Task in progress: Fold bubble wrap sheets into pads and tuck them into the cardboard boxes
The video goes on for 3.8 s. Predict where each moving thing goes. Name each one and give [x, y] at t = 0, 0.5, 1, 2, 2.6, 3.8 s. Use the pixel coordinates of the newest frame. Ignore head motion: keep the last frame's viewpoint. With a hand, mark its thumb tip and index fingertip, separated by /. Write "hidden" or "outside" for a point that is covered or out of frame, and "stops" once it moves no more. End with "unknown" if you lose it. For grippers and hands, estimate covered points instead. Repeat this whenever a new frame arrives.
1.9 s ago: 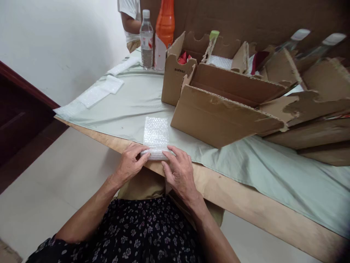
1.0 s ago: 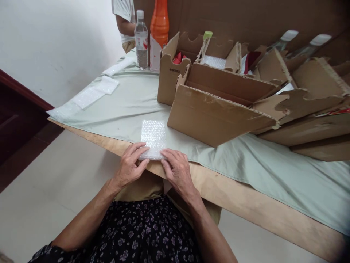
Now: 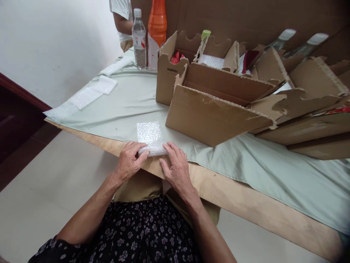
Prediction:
right hand: [163, 158]/[161, 145] [162, 161]/[159, 148] [160, 158]/[157, 149] stops

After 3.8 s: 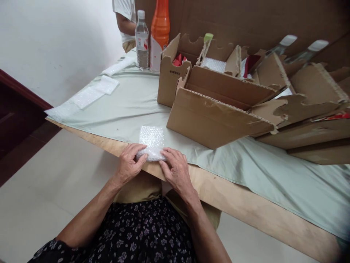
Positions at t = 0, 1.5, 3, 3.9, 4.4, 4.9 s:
bubble wrap sheet: [151, 145] [149, 145] [152, 147] [176, 169] [227, 159] hidden
left hand: [145, 152]/[147, 147] [145, 157]/[147, 146] [144, 148]/[144, 140] [170, 172]/[187, 146] [197, 137]/[213, 102] [188, 112]/[203, 108]
right hand: [162, 159]/[158, 153] [159, 158]/[156, 152] [162, 157]/[159, 146] [174, 182]/[174, 151] [227, 164]/[228, 154] unknown

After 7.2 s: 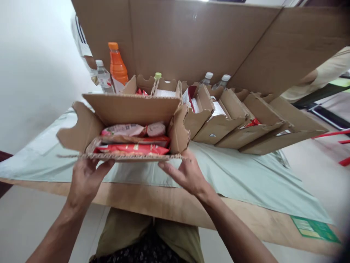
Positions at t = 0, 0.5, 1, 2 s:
bubble wrap sheet: [156, 129] [145, 147] [111, 136] hidden
open cardboard box with snack packets: [133, 133] [128, 147] [96, 132] [109, 106]
left hand: [116, 157]/[109, 144] [100, 155]/[99, 147] [86, 147]/[88, 141] [113, 127]/[110, 123]
right hand: [163, 163]/[165, 148] [145, 184]/[153, 156] [132, 160]/[127, 156] [140, 152]/[136, 152]

